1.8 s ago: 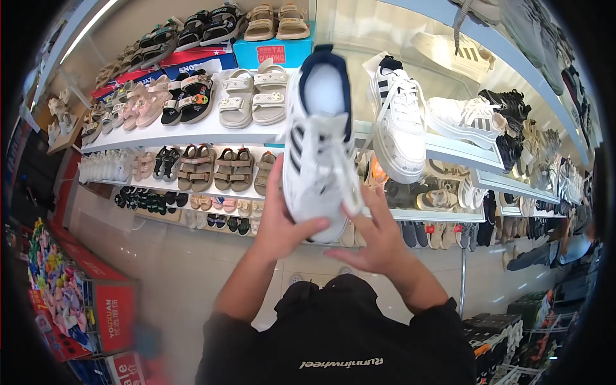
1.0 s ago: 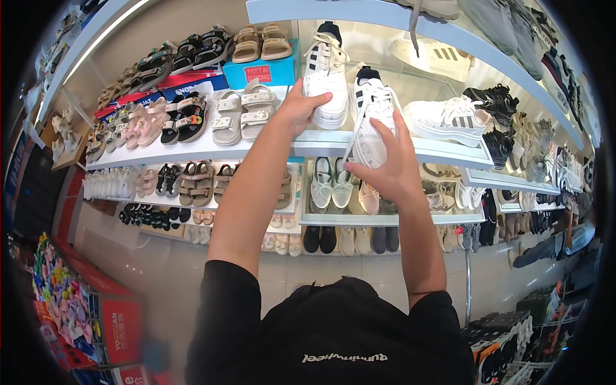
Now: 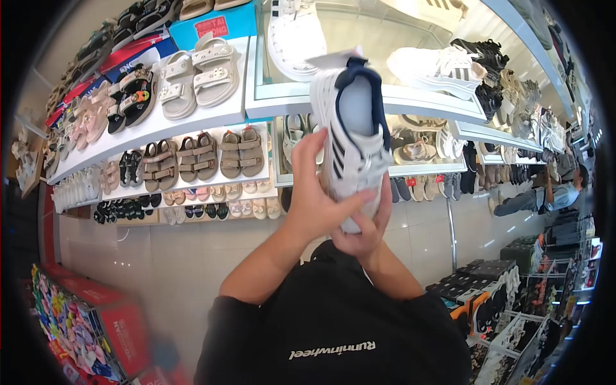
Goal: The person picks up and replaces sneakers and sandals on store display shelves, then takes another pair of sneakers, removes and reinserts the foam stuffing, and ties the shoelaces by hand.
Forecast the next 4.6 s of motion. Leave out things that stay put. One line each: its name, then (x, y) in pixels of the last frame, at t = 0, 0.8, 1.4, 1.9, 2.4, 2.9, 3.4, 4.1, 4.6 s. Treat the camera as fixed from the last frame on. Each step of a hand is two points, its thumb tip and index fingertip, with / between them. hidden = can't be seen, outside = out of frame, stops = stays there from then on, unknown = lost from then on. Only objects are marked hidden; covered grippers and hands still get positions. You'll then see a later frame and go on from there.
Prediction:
white sneaker with dark stripes: (353, 149) (270, 247) (260, 243) (270, 235) (278, 232) (265, 243) (269, 246) (270, 242) (275, 245)
left hand: (366, 194)/(322, 132) (287, 269)/(263, 239) (230, 242)/(233, 252) (248, 237)/(241, 239) (268, 228)/(271, 230) (253, 232)/(252, 224) (261, 241)/(267, 236) (265, 238)/(265, 235) (269, 242)/(267, 239)
right hand: (330, 215)/(353, 206) (302, 239)/(292, 236) (284, 233)/(280, 228) (280, 228)/(275, 224) (285, 224)/(281, 224) (269, 244)/(266, 237) (273, 243)/(272, 242) (270, 240)/(272, 241) (275, 243)/(274, 239)

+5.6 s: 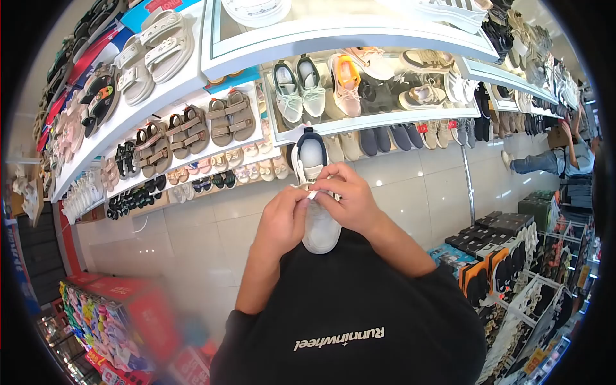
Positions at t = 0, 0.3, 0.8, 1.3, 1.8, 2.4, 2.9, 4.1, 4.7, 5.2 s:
white sneaker with dark stripes: (316, 193) (326, 192) (318, 196) (314, 203) (300, 209) (288, 212) (304, 201) (364, 181) (383, 186) (374, 192)
left hand: (306, 200)/(308, 197) (314, 201)/(315, 197) (309, 211)/(310, 210) (314, 239)/(314, 238) (300, 230)/(291, 243) (259, 217)/(251, 234) (316, 200)/(315, 194) (376, 185)/(373, 184) (382, 189)/(374, 182) (368, 182)/(361, 168)
right hand: (318, 195)/(315, 187) (327, 204)/(323, 191) (325, 212)/(317, 201) (325, 220)/(326, 215) (346, 226)/(357, 228) (368, 185)/(375, 198) (357, 204)/(356, 217) (371, 186)/(371, 176) (388, 179)/(385, 174) (375, 185)/(370, 179)

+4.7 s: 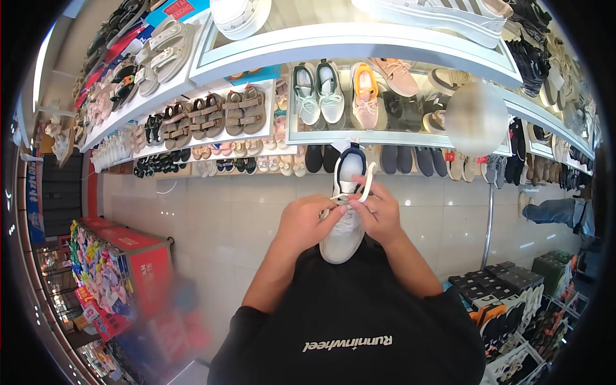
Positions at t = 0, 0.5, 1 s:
white sneaker with dark stripes: (345, 207) (335, 210) (322, 215)
left hand: (342, 210)/(336, 200) (329, 198)/(325, 183) (323, 201)/(326, 189)
right hand: (353, 201)/(351, 195) (339, 204)/(336, 197) (324, 204)/(323, 204)

